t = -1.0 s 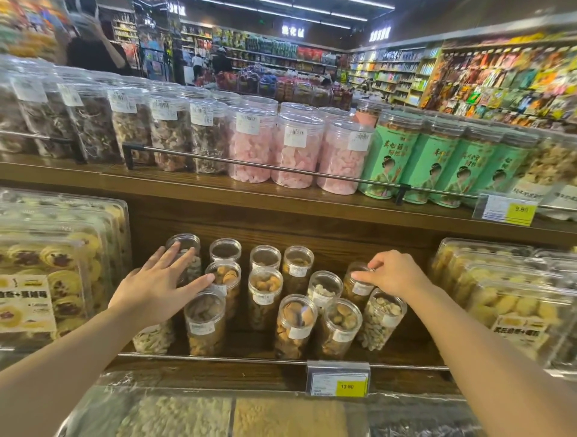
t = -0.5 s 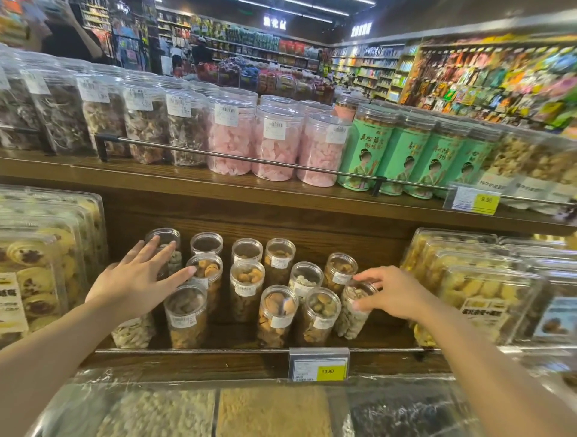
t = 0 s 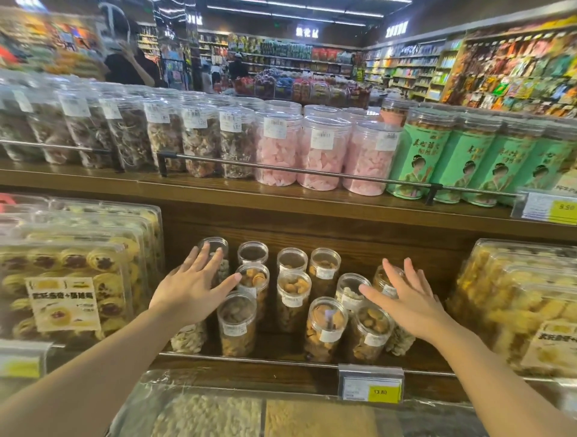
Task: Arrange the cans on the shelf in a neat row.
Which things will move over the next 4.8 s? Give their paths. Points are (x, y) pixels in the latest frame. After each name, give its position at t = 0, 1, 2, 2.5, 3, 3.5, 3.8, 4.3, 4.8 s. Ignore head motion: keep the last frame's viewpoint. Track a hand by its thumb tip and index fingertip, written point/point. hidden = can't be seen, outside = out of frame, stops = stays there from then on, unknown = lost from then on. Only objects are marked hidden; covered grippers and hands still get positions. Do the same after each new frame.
clear jar of pale seeds: (400, 337) (359, 339) (336, 335) (335, 319) (337, 305) (341, 289) stops
clear jar of brown nuts: (386, 285) (351, 273) (331, 267) (332, 261) stops
clear jar of cashews: (369, 333) (333, 335) (308, 332) (309, 330) (299, 340) stops
clear jar of pecans: (325, 331) (298, 331) (273, 329) (273, 329) (265, 323) stops
clear jar of white nuts: (352, 294) (327, 287) (305, 282) (303, 282) (294, 283) stops
clear jar of golden nuts: (292, 300) (295, 291) (274, 288) (275, 287) (271, 279) stops
clear jar of tan nuts: (324, 269) (321, 262) (304, 258) stops
clear jar of dark nuts: (292, 261) (292, 261) (274, 260) (274, 260) (275, 255) stops
right hand: (360, 285)/(382, 260) (320, 285)/(342, 261) (294, 282)/(323, 255) (294, 262)/(325, 247) (273, 276)/(297, 237) (253, 286)/(278, 255) (261, 270)/(280, 248) (265, 323)/(261, 298) (262, 293)/(277, 265)

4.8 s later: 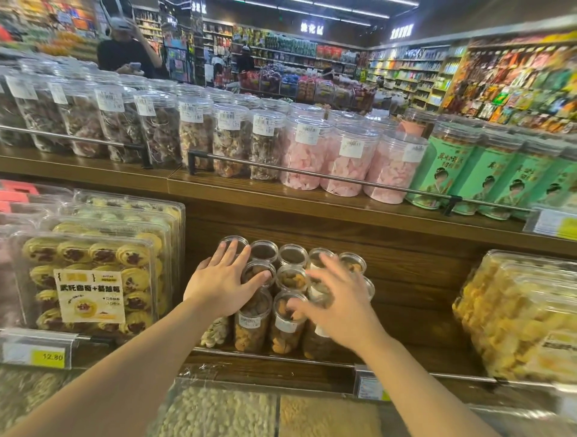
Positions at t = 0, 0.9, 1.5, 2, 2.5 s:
left hand: (268, 268)/(250, 241) (260, 266)/(256, 243) (261, 266)/(261, 245) (262, 263)/(261, 241) (258, 254)/(258, 238)
right hand: (291, 294)/(301, 267) (310, 278)/(330, 254) (309, 277)/(329, 253) (281, 277)/(300, 253) (294, 264)/(304, 245)

